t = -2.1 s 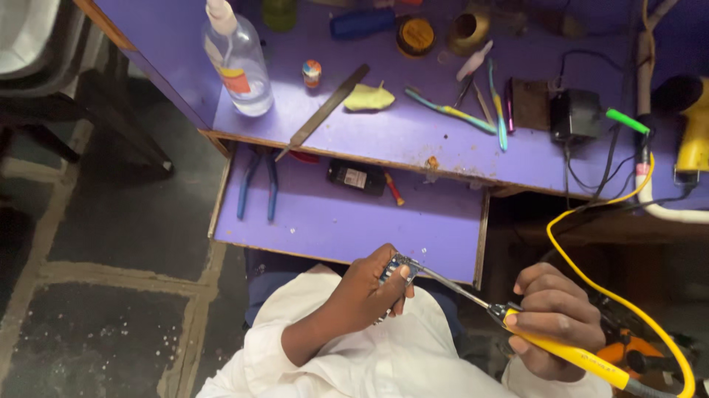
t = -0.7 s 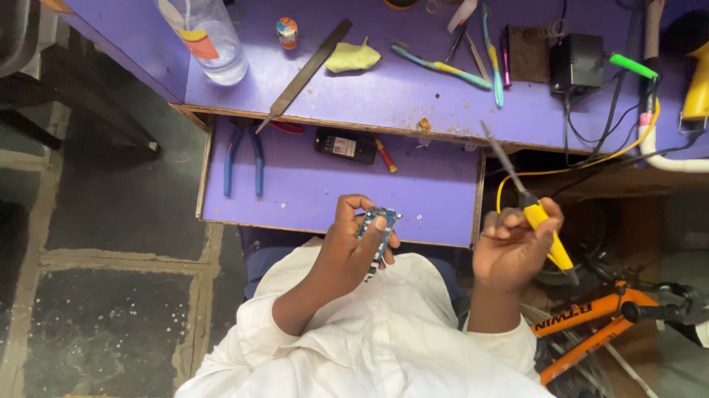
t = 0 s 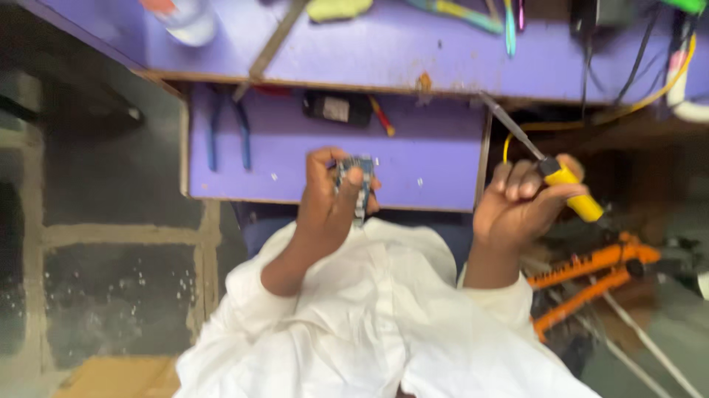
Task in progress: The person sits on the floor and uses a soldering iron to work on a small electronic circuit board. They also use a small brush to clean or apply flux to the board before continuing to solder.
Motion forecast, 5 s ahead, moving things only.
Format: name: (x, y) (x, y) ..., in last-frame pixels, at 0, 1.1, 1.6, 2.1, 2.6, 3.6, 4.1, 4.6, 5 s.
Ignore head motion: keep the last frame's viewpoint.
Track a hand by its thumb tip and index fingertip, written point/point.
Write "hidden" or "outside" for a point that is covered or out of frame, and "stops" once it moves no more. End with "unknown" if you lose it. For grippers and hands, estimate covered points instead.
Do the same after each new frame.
yellow soldering iron: (553, 171) (557, 273) (548, 280) (544, 278) (539, 279) (551, 280) (531, 274) (533, 274) (539, 278)
small blue circuit board: (354, 182) (388, 199) (391, 206) stops
left hand: (357, 173)/(348, 161) (400, 206)/(384, 184) (403, 215)/(386, 194) (402, 217)/(388, 196) (403, 217)/(387, 193) (394, 208)/(384, 190) (396, 214)/(385, 193) (398, 215)/(388, 193) (402, 214)/(389, 193)
right hand: (583, 194)/(559, 166) (573, 295)/(555, 270) (565, 302)/(568, 280) (563, 302)/(567, 278) (554, 302)/(562, 278) (564, 303)/(568, 278) (550, 301)/(555, 274) (551, 298)/(557, 274) (557, 302)/(562, 276)

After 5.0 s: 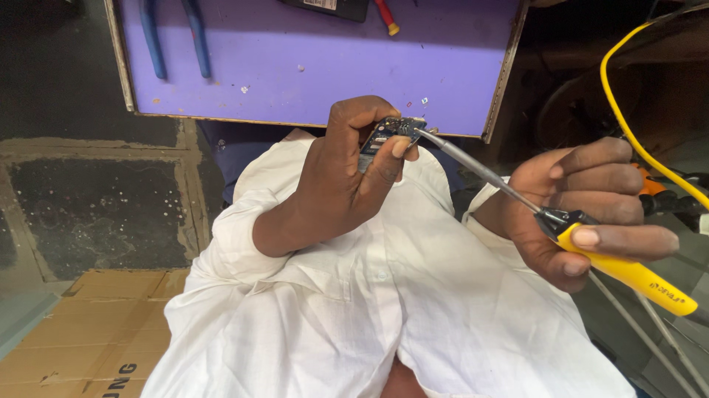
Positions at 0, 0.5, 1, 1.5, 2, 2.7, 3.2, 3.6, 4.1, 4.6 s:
yellow soldering iron: (562, 230) (557, 225) (550, 226) (546, 231) (567, 236) (554, 229) (547, 230) (534, 241) (540, 243) (552, 228)
right hand: (580, 260)/(590, 229) (574, 257)/(585, 226) (566, 256)/(577, 229) (561, 263)/(574, 234) (585, 269)/(597, 238) (574, 261)/(583, 230) (566, 263)/(573, 231) (547, 271)/(557, 246) (554, 280)/(563, 247) (583, 270)/(582, 225)

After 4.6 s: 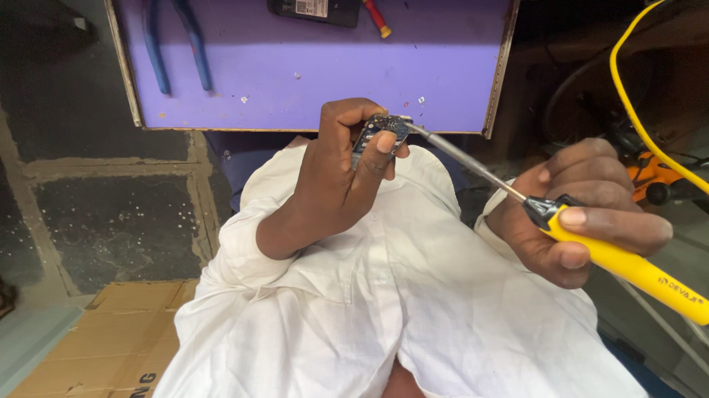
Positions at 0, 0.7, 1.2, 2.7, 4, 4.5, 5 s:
yellow soldering iron: (553, 218) (547, 223) (542, 220) (550, 226) (538, 226) (533, 223) (532, 223)
right hand: (587, 259)/(584, 213) (579, 258)/(580, 218) (569, 255)/(571, 217) (572, 259)/(578, 231) (558, 260)/(565, 228) (554, 256)/(563, 227) (550, 255)/(560, 226)

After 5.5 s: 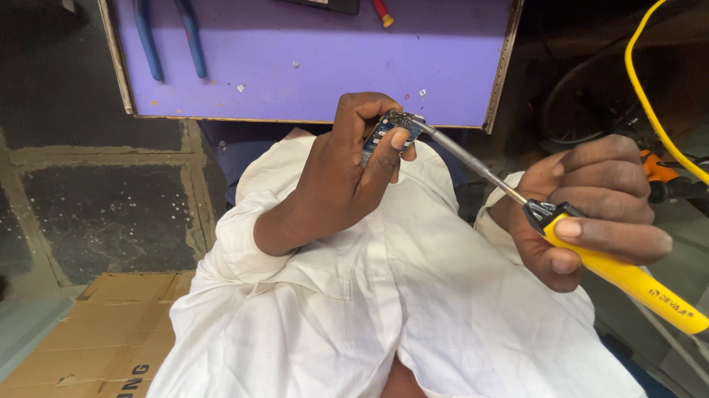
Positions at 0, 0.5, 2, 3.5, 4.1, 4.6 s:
yellow soldering iron: (549, 221) (551, 222) (538, 222) (540, 222) (546, 225) (626, 179)
small blue circuit board: (387, 132) (386, 132) (384, 133) (383, 133) (383, 132) (369, 115)
left hand: (401, 136)/(392, 113) (401, 137)/(389, 113) (398, 138)/(389, 115) (398, 138)/(388, 114) (397, 137)/(387, 114) (382, 108)/(365, 83)
right hand: (571, 256)/(579, 224) (568, 256)/(577, 224) (561, 255)/(566, 225) (561, 256)/(566, 225) (564, 257)/(574, 228) (651, 198)/(663, 169)

